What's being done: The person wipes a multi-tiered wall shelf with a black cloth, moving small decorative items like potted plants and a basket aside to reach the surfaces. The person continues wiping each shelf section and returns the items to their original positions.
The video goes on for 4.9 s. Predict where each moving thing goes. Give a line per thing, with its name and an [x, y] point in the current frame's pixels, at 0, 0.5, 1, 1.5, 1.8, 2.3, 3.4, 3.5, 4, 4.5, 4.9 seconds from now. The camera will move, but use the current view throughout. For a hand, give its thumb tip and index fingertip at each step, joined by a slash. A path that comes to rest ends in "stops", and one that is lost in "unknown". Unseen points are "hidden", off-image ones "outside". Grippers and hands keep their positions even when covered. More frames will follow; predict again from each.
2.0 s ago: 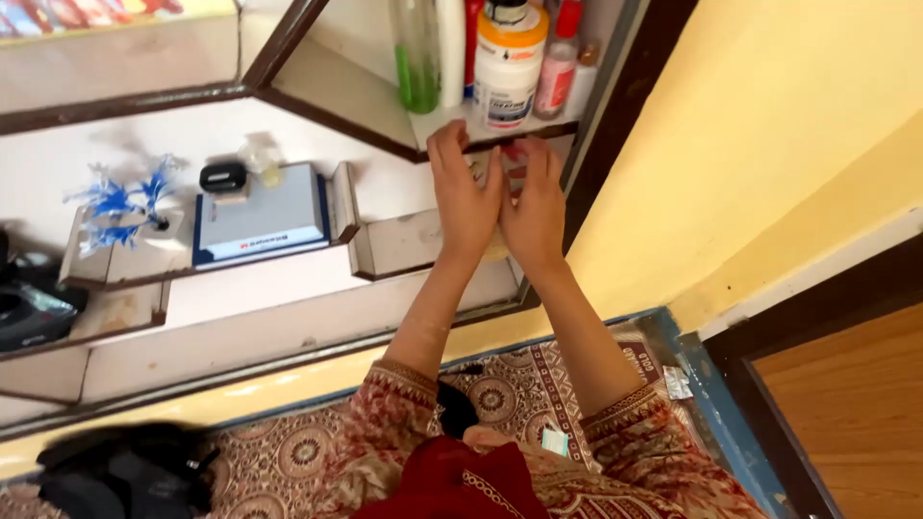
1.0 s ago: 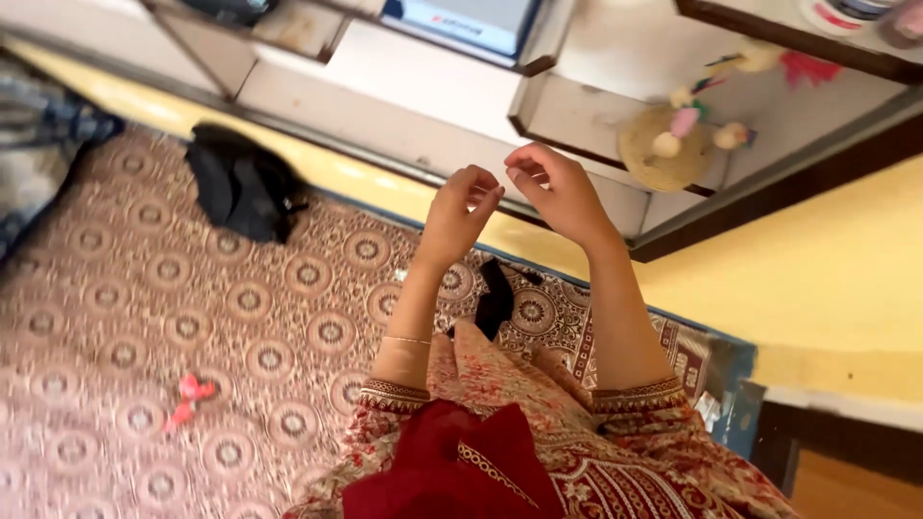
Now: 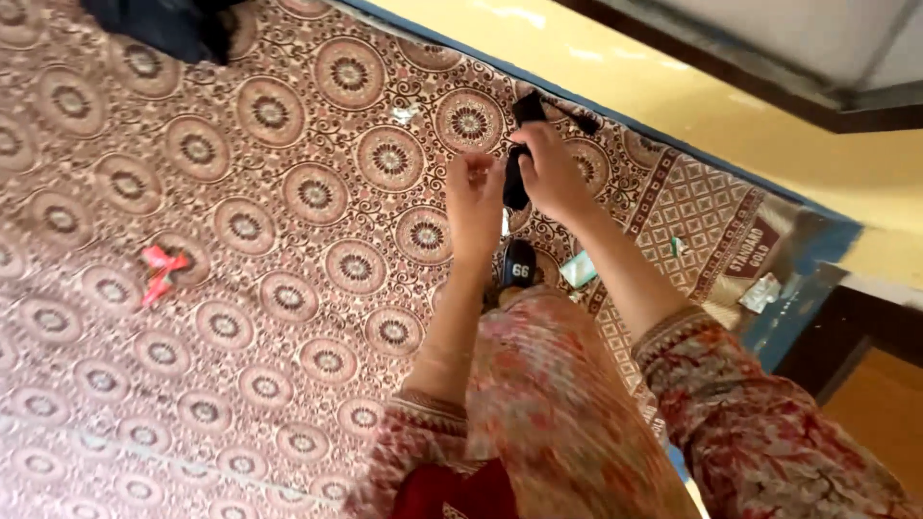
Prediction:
black cloth: [519, 159] [520, 151] [483, 218] [496, 220] [504, 212] [489, 178] [405, 101] [409, 99] [465, 81] outside hidden
black hair dye brush: [574, 117] [574, 117] [574, 117] [548, 141] [533, 142] [548, 104] outside [428, 43] outside hidden hidden
left hand: [498, 165]/[493, 163] [489, 228]/[488, 228] [496, 227]/[476, 210] [503, 218]/[489, 218] [504, 188]/[494, 202] [485, 149]/[496, 132] [369, 55]/[346, 53] [365, 40]/[327, 45] outside outside unknown
right hand: [521, 156]/[513, 139] [516, 187]/[513, 176] [484, 205]/[476, 204] [543, 152]/[550, 145] [563, 121]/[542, 132] [580, 81]/[548, 104] [446, 6]/outside [426, 66]/[427, 39] outside unknown

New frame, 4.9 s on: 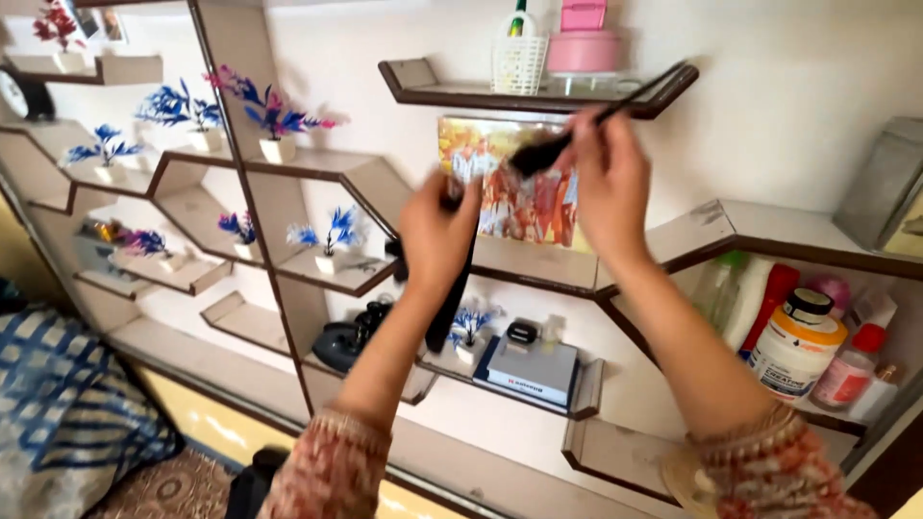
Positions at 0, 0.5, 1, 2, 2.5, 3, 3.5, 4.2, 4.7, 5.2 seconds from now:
black cloth: [447, 296] [494, 220] [455, 313] [452, 465] [459, 478] [466, 481] [464, 484] [485, 476] [488, 470] [483, 409]
black hair dye brush: [584, 127] [600, 27] [571, 57] [484, 279] [481, 288] [483, 294] [483, 300] [497, 289] [501, 274] [512, 184]
small white plastic basket: [518, 63] [503, 54] [472, 176] [464, 341] [473, 350] [480, 353] [465, 353] [492, 352] [494, 340] [506, 263]
green henna cone: [518, 20] [518, 20] [520, 156] [502, 322] [508, 331] [517, 336] [500, 328] [507, 313] [505, 298] [515, 211]
left hand: [477, 183]/[454, 208] [531, 62]/[479, 67] [498, 204]/[447, 165] [490, 358]/[435, 318] [499, 366]/[444, 326] [504, 369]/[452, 331] [494, 367]/[440, 335] [520, 365]/[462, 331] [522, 355]/[468, 324] [532, 294]/[467, 237]
right hand: [581, 127]/[571, 128] outside [605, 5]/[597, 13] [485, 286]/[477, 283] [480, 313]/[481, 311] [476, 304]/[477, 305] [494, 283]/[494, 288] [508, 307]/[513, 309] [497, 344]/[510, 307] [521, 269]/[529, 244]

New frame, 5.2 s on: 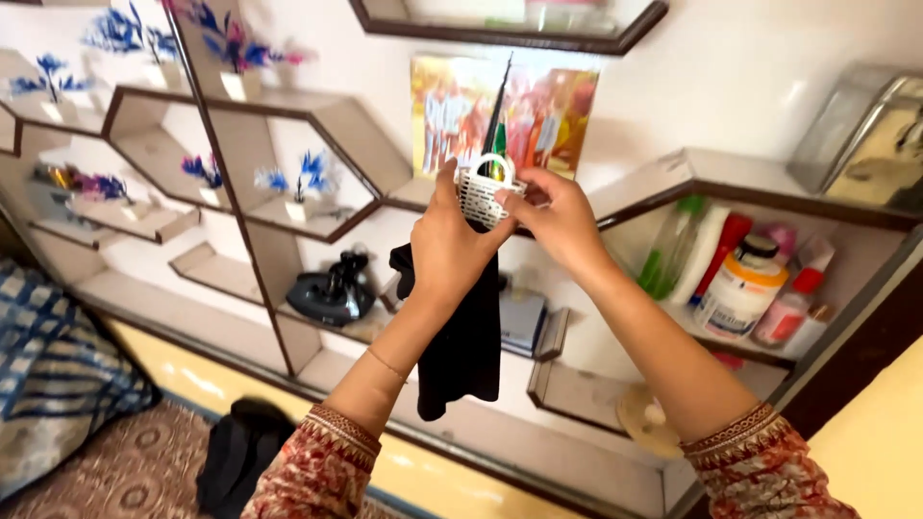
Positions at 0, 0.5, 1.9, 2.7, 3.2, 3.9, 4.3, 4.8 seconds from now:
black cloth: [461, 332] [469, 199] [454, 151] [473, 171] [488, 321] [452, 365] [476, 378] [545, 478]
black hair dye brush: [496, 112] outside outside outside hidden hidden hidden hidden
small white plastic basket: [487, 193] outside outside outside outside hidden hidden hidden
green henna cone: [499, 141] outside outside outside hidden hidden hidden hidden
left hand: [512, 225]/[450, 168] [505, 26]/outside outside outside [498, 156]/[465, 143] [439, 315]/[441, 313] [461, 355]/[450, 345] [514, 426]/[530, 451]
right hand: [502, 202]/[511, 178] [519, 47]/[547, 3] [536, 101]/[543, 74] [527, 140]/[545, 110] [466, 270]/[465, 221] [470, 355]/[470, 340] [497, 359]/[502, 332] [556, 449]/[560, 416]

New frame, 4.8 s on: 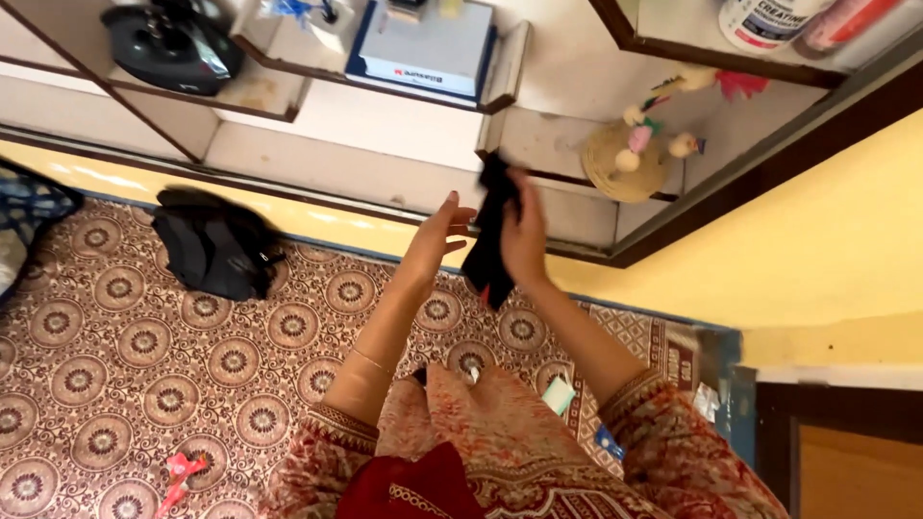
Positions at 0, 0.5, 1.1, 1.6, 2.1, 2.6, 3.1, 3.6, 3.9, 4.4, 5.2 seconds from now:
black cloth: [492, 234] [513, 173] [572, 249] [461, 209] [482, 212] [415, 198] [299, 176] [285, 191] [348, 210] [443, 239] [356, 287]
left hand: [454, 191]/[475, 211] [461, 285]/[471, 301] [486, 293]/[491, 301] [444, 296]/[452, 302] [405, 294]/[411, 298] [364, 277]/[371, 281] [273, 274]/[281, 271] [287, 285]/[293, 287] [300, 281]/[308, 283] [397, 304]/[407, 307] [322, 340]/[328, 337]
right hand: [503, 204]/[508, 169] [518, 183]/[501, 148] [590, 231]/[605, 221] [446, 204]/[462, 183] [499, 209]/[496, 190] [407, 204]/[410, 177] [291, 183]/[280, 159] [290, 197]/[271, 200] [355, 215]/[341, 219] [444, 240]/[432, 240] [383, 309]/[363, 306]

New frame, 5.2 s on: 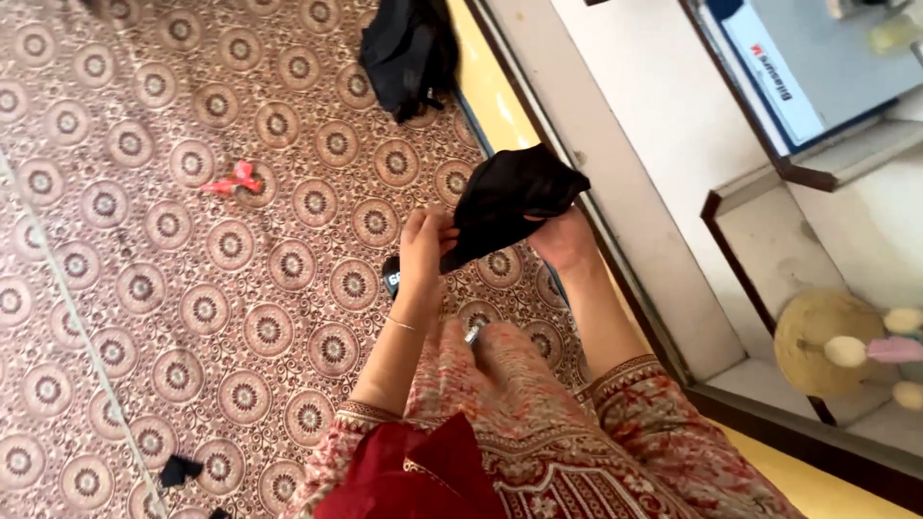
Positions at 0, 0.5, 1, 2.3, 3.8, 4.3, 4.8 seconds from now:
black cloth: [512, 198] [490, 198] [480, 212] [655, 264] [730, 245] [721, 275] [738, 428]
bird ornament on round woven base: [835, 345] [835, 345] [835, 345] [835, 345] [835, 345] [835, 345] [812, 364]
left hand: [440, 214]/[445, 216] [449, 194]/[456, 189] [457, 175]/[463, 180] [591, 310]/[615, 296] [673, 315]/[664, 313] [766, 335]/[760, 326] [799, 380]/[768, 372]
right hand: [513, 241]/[494, 218] [529, 196]/[513, 180] [535, 179]/[530, 161] [642, 266]/[687, 262] [720, 265]/[730, 236] [695, 302]/[716, 271] [751, 438]/[755, 432]

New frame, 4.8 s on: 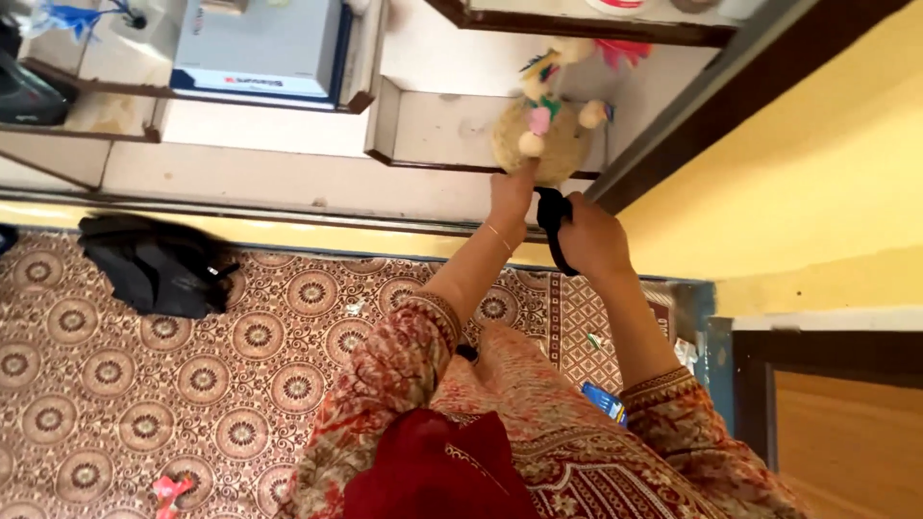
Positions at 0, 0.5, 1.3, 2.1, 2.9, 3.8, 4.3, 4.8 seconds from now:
black cloth: [554, 223] [584, 153] [590, 132] [512, 226] [196, 256] outside outside outside
bird ornament on round woven base: [539, 136] [504, 159] [451, 176] [524, 139] [545, 148] [545, 148] [545, 148] hidden
black clothes iron: [26, 92] [26, 92] [26, 92] [26, 92] [26, 92] outside outside outside
left hand: [539, 155]/[536, 168] [476, 184]/[472, 176] [421, 200]/[418, 190] [501, 168]/[499, 175] [143, 260]/[194, 235] outside outside outside
right hand: [562, 221]/[567, 212] [589, 193]/[587, 144] [575, 150]/[575, 133] [507, 193]/[502, 180] [191, 273]/[171, 229] outside outside outside

